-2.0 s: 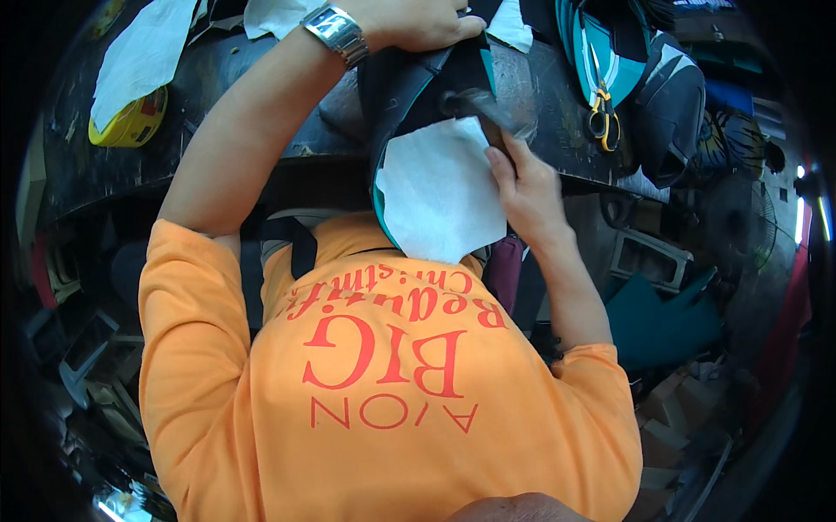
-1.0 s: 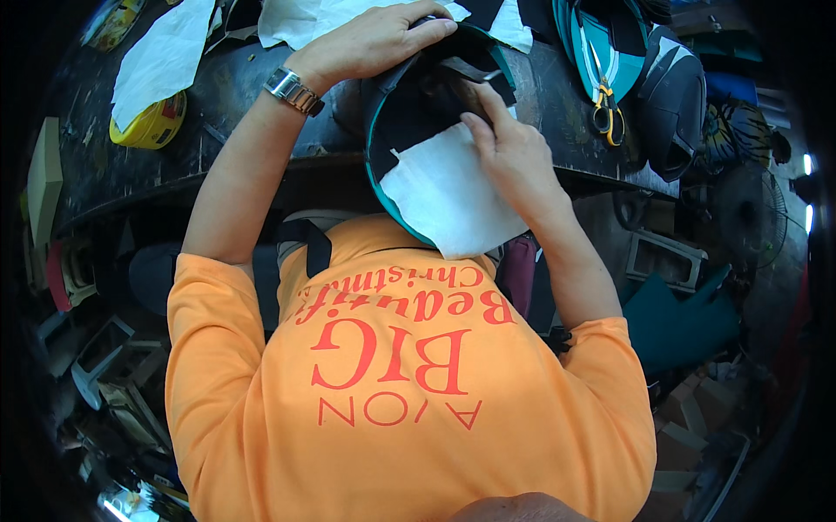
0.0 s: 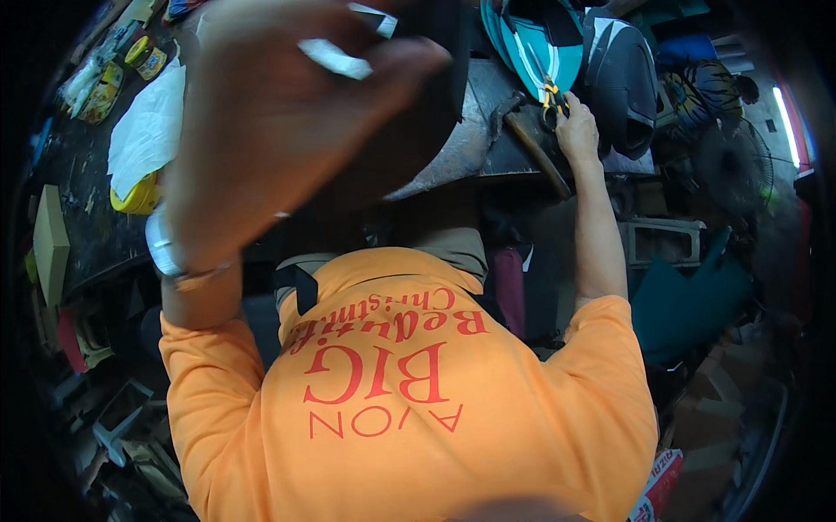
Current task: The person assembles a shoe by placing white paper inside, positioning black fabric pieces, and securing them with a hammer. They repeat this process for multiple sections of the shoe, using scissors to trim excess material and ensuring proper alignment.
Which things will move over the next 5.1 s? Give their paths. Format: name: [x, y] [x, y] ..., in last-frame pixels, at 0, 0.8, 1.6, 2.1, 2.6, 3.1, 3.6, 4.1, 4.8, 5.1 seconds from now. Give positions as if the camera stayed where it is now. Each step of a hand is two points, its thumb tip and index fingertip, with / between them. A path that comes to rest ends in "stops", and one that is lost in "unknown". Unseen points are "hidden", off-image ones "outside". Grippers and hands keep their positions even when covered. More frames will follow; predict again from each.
black shoe upper with white lining: [379, 111] [383, 155] [381, 181] [385, 176] [388, 176] [395, 178] [384, 171] [414, 148] [626, 99] [622, 96]
yellow and black scissors: [551, 91] [573, 96] [511, 206] [501, 224] [516, 207] [528, 186] [536, 103] stops
left hand: [380, 59]/outside [380, 172]/[395, 139] [421, 160]/[427, 148] [406, 155]/[411, 100] [406, 165]/[419, 101] [431, 165]/[475, 117] [307, 196]/[283, 148] [284, 197]/[277, 166] [328, 183]/[335, 164] [317, 174]/[323, 160]
right hand: [559, 109]/[565, 90] [569, 115]/[580, 97] [509, 263]/[517, 205] [500, 285]/[516, 216] [510, 262]/[519, 203] [519, 228]/[530, 182] [554, 120]/[552, 108] [516, 103]/[511, 82] [641, 163]/[646, 158] [640, 140]/[653, 152]

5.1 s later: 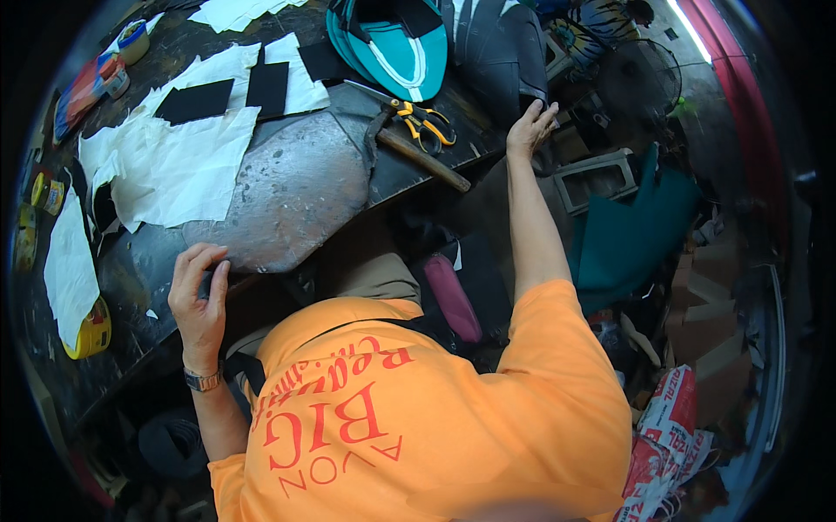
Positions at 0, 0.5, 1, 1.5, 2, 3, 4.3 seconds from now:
black shoe upper with white lining: [503, 63] [497, 43] [494, 54] stops
black shoe upper with teal interior: [396, 42] [396, 42] [397, 31] [386, 21] [279, 191] [267, 215] [285, 224]
left hand: [220, 266]/[219, 251] [225, 254]/[220, 243] [226, 252]/[222, 245] [224, 252]/[222, 244] [230, 263]/[218, 228] [232, 271]/[205, 250] [212, 221]/[220, 209]
right hand: [533, 100]/[551, 106] [510, 79]/[545, 70] [369, 67]/[379, 52] [427, 30]/[431, 21] [325, 271]/[309, 261] [271, 219]/[233, 198] [211, 223]/[247, 213]

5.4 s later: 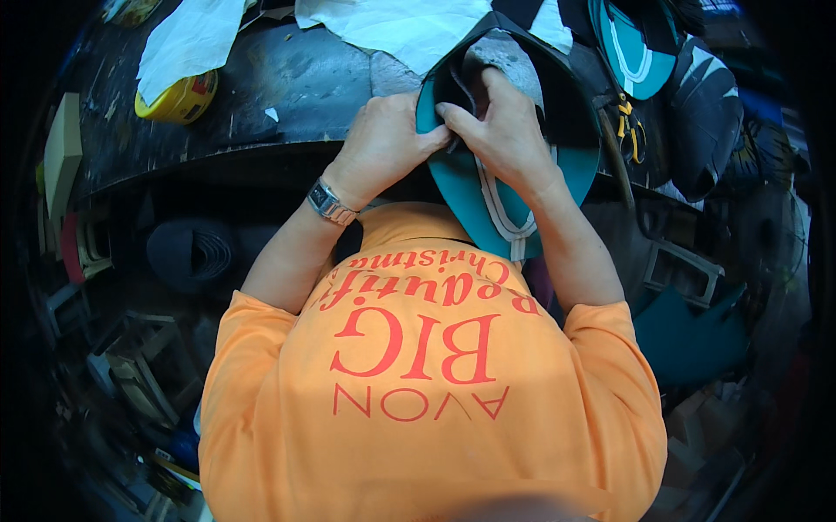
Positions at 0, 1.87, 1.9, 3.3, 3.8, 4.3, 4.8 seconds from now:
yellow and black scissors: [624, 111] [573, 193] [566, 197] [523, 195] [526, 191] [631, 88] [632, 98]
black shoe upper with teal interior: [512, 137] [479, 131] [478, 131] [509, 107] [510, 106] [502, 107] [504, 111]
left hand: [443, 128]/[429, 112] [452, 95]/[460, 86] [452, 95]/[459, 85] [445, 114]/[457, 99] [440, 115]/[447, 105] [497, 126]/[503, 106] [516, 37]/[528, 32]
right hand: [446, 105]/[473, 101] [595, 240]/[565, 169] [585, 251]/[548, 181] [552, 220]/[514, 201] [540, 224]/[526, 196] [608, 110]/[630, 78] [636, 98]/[647, 76]

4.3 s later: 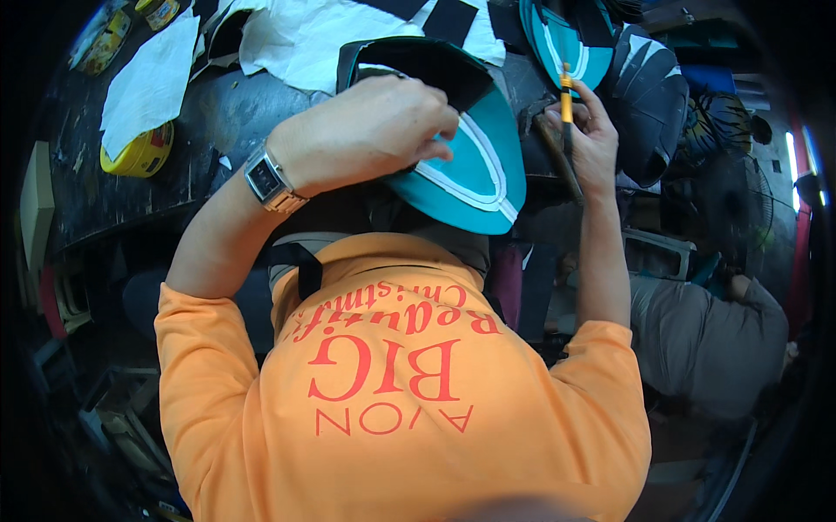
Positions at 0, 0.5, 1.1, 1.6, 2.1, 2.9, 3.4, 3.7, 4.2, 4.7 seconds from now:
yellow and black scissors: [567, 89] [572, 98] [575, 101] [575, 101] [575, 101] [575, 101] [575, 102] [574, 102] [586, 116] [507, 147]
black shoe upper with teal interior: [438, 130] [438, 134] [436, 137] [427, 145] [419, 151] [425, 157] [424, 153] [426, 152] [437, 138] [432, 139]
left hand: [434, 150]/[439, 129] [448, 59]/[460, 52] [436, 60]/[443, 52] [442, 77]/[440, 70] [438, 92]/[444, 82] [428, 114]/[440, 104] [428, 116]/[433, 110] [432, 113]/[438, 108] [449, 79]/[447, 82] [450, 83]/[448, 86]
right hand: [547, 115]/[566, 79] [577, 97]/[585, 74] [457, 58]/[448, 57] [458, 65]/[453, 71] [453, 86]/[448, 90] [451, 90]/[451, 95] [553, 93]/[557, 80] [588, 137]/[592, 110] [587, 145]/[592, 115] [530, 183]/[526, 149]

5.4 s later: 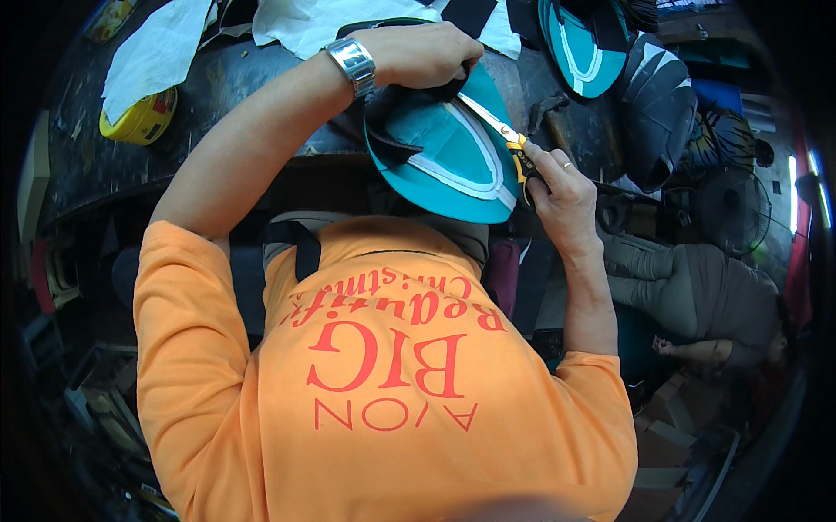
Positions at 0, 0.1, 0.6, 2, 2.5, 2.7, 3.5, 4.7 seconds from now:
yellow and black scissors: [515, 141] [528, 139] [594, 104] stops
black shoe upper with teal interior: [438, 124] [439, 122] [431, 120] [412, 92] stops
white lining with black fabric tongue: [346, 16] [346, 16] [346, 16] [643, 13] [518, 83] [468, 107] [468, 165] [428, 141]
left hand: [466, 69]/[467, 66] [460, 73]/[480, 60] [363, 92]/[350, 39] [338, 12]/outside [464, 48]/[462, 52] [422, 76]/[427, 73] [420, 177]/[428, 152] [391, 170]/[411, 152]
right hand: [537, 178]/[530, 146] [553, 181]/[550, 139] [596, 118]/[604, 113] [634, 45]/[647, 31] [592, 63]/[591, 24] [549, 79]/[536, 52] [519, 155]/[522, 109] [472, 107]/[455, 90]

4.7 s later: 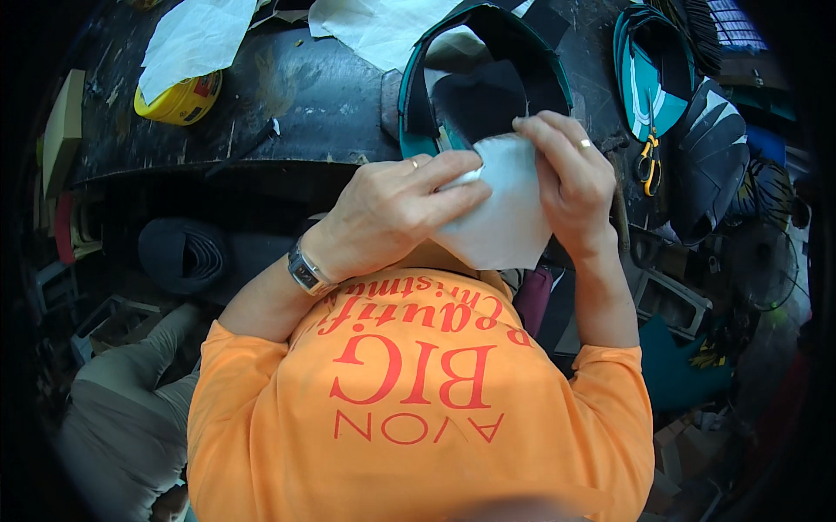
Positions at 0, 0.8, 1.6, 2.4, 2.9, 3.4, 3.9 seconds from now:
black shoe upper with teal interior: [481, 111] [481, 111] [481, 111] [485, 116] [470, 113] [307, 122] [432, 102]
white lining with black fabric tongue: [490, 176] [480, 171] [479, 172] [495, 170] [479, 170] [268, 274] [417, 170]
left hand: [447, 199]/[471, 185] [436, 161]/[435, 144] [431, 161]/[437, 142] [466, 159]/[492, 122] [483, 138]/[488, 95] [302, 137]/[346, 98] [464, 145]/[473, 84]
right hand: [538, 145]/[526, 126] [525, 131]/[515, 115] [517, 131]/[532, 89] [580, 123]/[619, 96] [535, 131]/[517, 121] [328, 245]/[289, 169] [494, 80]/[481, 41]

